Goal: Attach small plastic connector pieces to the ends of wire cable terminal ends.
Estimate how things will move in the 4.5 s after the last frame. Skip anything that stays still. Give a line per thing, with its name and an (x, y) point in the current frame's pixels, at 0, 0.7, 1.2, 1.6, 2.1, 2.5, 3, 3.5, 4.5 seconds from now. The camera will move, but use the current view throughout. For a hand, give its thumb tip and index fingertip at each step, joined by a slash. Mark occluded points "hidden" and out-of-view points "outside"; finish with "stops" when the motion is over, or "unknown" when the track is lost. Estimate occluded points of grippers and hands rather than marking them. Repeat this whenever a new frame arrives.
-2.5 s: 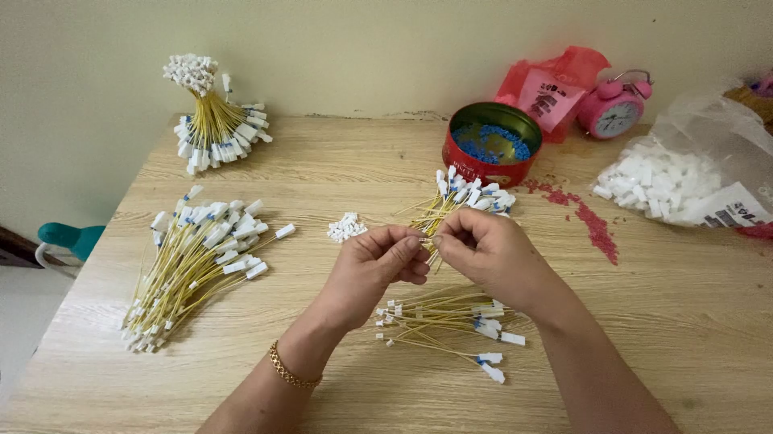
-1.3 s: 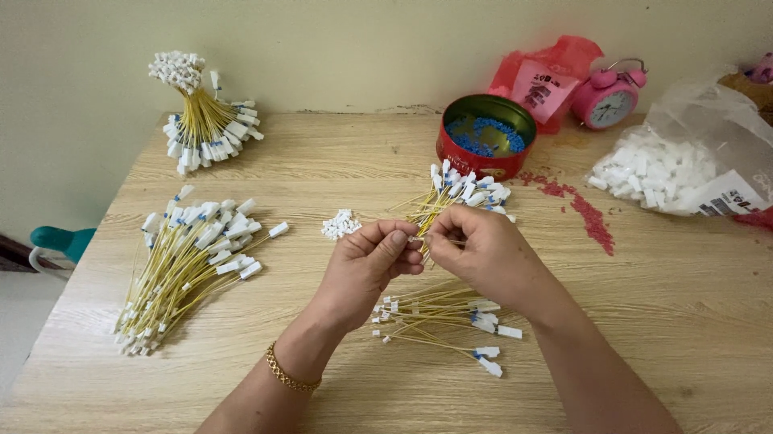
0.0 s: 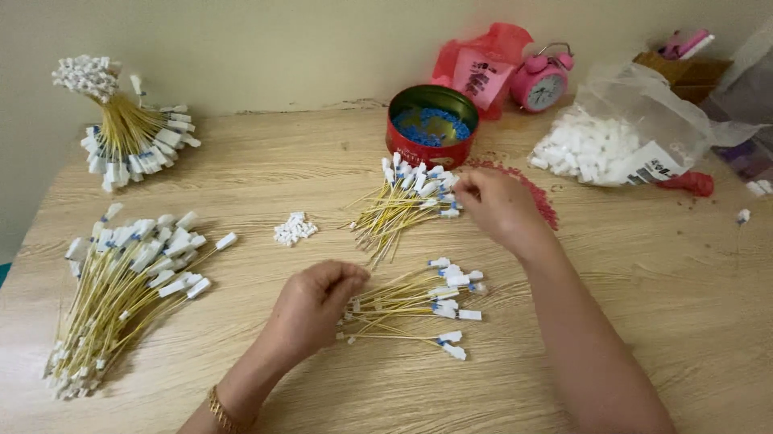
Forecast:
yellow wire with white and blue terminal: hidden (407, 218) (411, 217) (357, 226) (361, 221) (362, 221) (361, 220) (362, 224) (355, 228)
left hand: (361, 281)/(365, 277) (402, 240)/(395, 214) (359, 236)/(358, 241) (353, 232)/(353, 232) (344, 226)/(361, 219) (343, 226)/(354, 221) (342, 221)/(355, 225) (344, 223)/(357, 229) (283, 250)/(270, 251)
right hand: (457, 194)/(461, 191) (438, 230)/(444, 217) (465, 212)/(470, 198) (359, 233)/(358, 223) (369, 219)/(375, 225) (370, 223)/(374, 230) (364, 222)/(366, 224) (367, 226)/(370, 231) (356, 231)/(363, 235)

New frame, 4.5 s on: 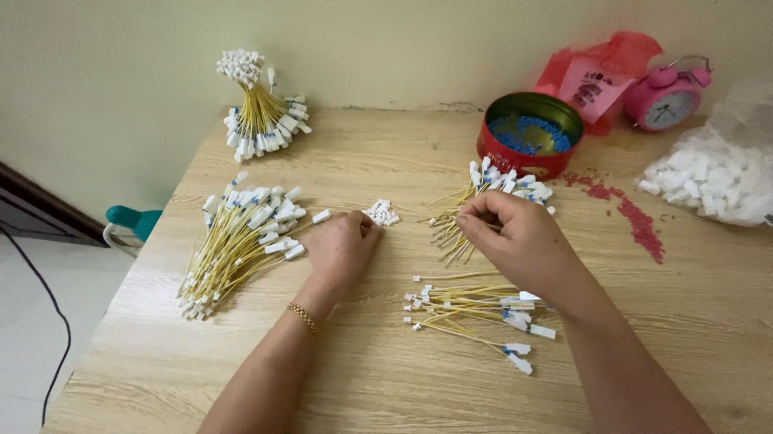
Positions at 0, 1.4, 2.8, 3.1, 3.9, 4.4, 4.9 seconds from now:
yellow wire with white and blue terminal: (459, 217) (457, 232) (457, 232) (453, 227) (453, 231) (454, 231) (497, 282)
left hand: (379, 229)/(367, 228) (432, 222)/(445, 220) (437, 227)/(447, 224) (436, 224)/(444, 224) (436, 228)/(446, 225) (437, 229)/(446, 225) (448, 277)/(445, 281)
right hand: (461, 220)/(464, 225) (462, 231)/(468, 239) (460, 232)/(464, 241) (459, 228)/(460, 233) (456, 230)/(459, 238) (456, 232)/(461, 244) (554, 195)/(556, 194)

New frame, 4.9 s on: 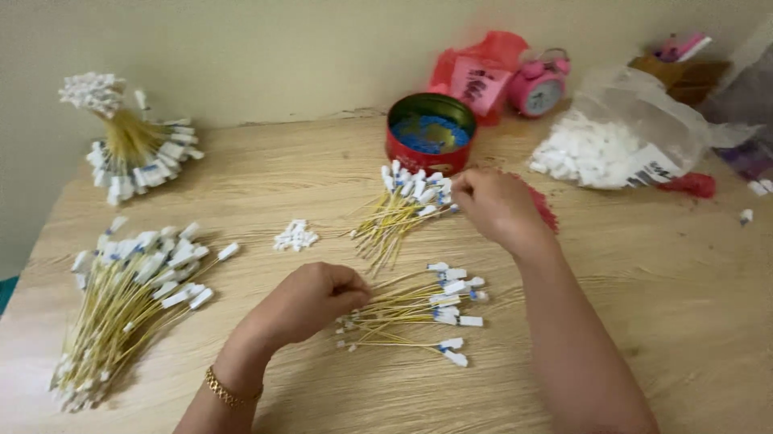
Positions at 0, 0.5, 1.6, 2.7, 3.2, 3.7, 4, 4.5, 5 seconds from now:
yellow wire with white and blue terminal: hidden hidden (392, 234) (370, 235) (369, 236) (373, 235) (367, 227) (370, 228) (373, 224)
left hand: (368, 292)/(368, 296) (375, 289)/(374, 283) (357, 251)/(364, 255) (347, 238)/(359, 236) (346, 238)/(354, 234) (297, 221)/(306, 215) (291, 253)/(289, 246) (310, 237)/(305, 239) (313, 235)/(314, 232)
right hand: (456, 193)/(458, 192) (465, 214)/(460, 210) (440, 231)/(442, 222) (378, 234)/(381, 238) (375, 235)/(379, 244) (381, 232)/(385, 237) (376, 228)/(379, 235) (374, 232)/(378, 237) (378, 231)/(385, 235)

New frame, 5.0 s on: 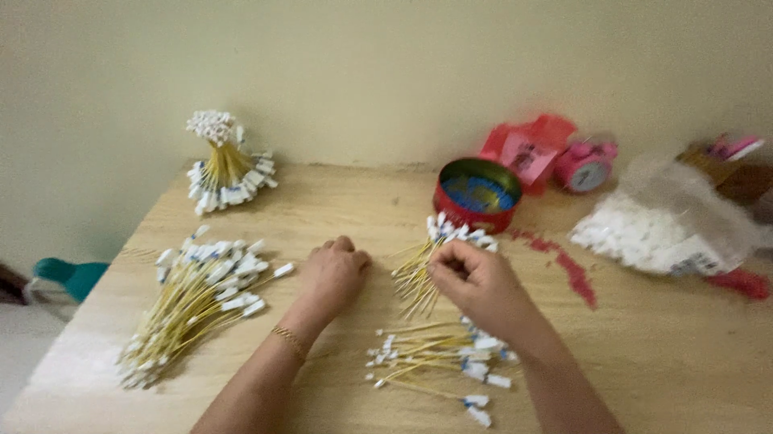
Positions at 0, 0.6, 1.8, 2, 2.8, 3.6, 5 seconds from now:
yellow wire with white and blue terminal: (432, 263) hidden (424, 270) (425, 273) (419, 279) (467, 328) hidden
left hand: (365, 264)/(365, 262) (370, 268)/(362, 267) (400, 268)/(410, 263) (400, 270)/(409, 264) (406, 278)/(413, 273) (407, 341)/(406, 328) (415, 280)/(413, 280)
right hand: (432, 270)/(437, 275) (429, 269)/(432, 274) (430, 269)/(430, 278) (429, 271)/(430, 280) (419, 278)/(423, 287) (489, 260)/(484, 256) (467, 277)/(467, 261)

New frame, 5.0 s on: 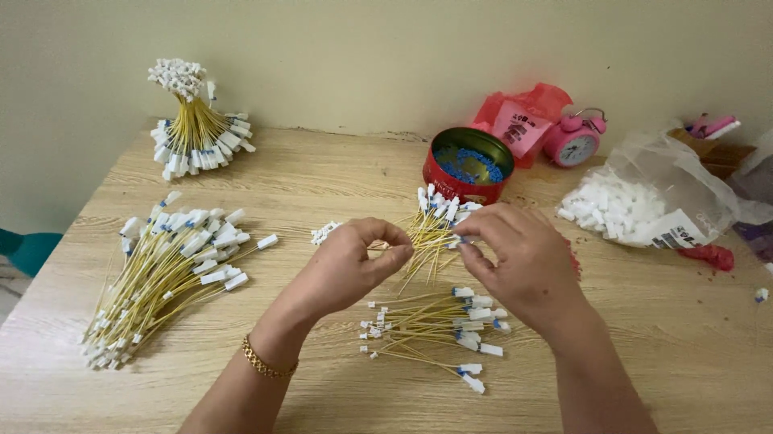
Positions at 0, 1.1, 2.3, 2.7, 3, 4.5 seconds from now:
left hand: (407, 250)/(405, 250) (410, 242)/(408, 244) (407, 230)/(414, 234) (405, 231)/(412, 233) (407, 232)/(415, 239) (339, 240)/(330, 238)
right hand: (462, 247)/(464, 230) (422, 244)/(425, 238) (424, 240)/(421, 238) (432, 233)/(430, 237) (430, 238)/(428, 241) (430, 239)/(433, 245)

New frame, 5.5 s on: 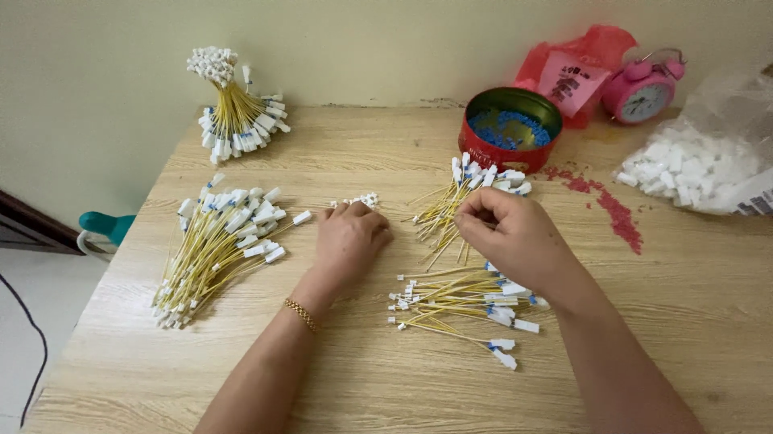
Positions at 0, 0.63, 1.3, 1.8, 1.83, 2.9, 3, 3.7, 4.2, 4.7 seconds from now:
yellow wire with white and blue terminal: (458, 218) (451, 227) (450, 231) (449, 233) (449, 234) (485, 276) (485, 276) hidden hidden hidden
yellow wire with white and blue terminal: hidden hidden hidden hidden hidden hidden hidden (477, 203) (480, 204) (456, 209)
left hand: (390, 234)/(379, 229) (423, 228)/(431, 218) (426, 231)/(436, 222) (430, 234)/(438, 226) (430, 234)/(438, 226) (426, 296)/(428, 292) (427, 289)/(430, 284) (464, 211)/(455, 183) (450, 212)/(456, 217) (450, 212)/(452, 217)
right hand: (459, 220)/(463, 226) (456, 226)/(458, 232) (454, 232)/(459, 238) (452, 236)/(459, 239) (451, 236)/(458, 239) (517, 196)/(514, 190) (518, 201)/(509, 192) (512, 199)/(517, 189) (523, 200)/(527, 194) (457, 215)/(460, 205)

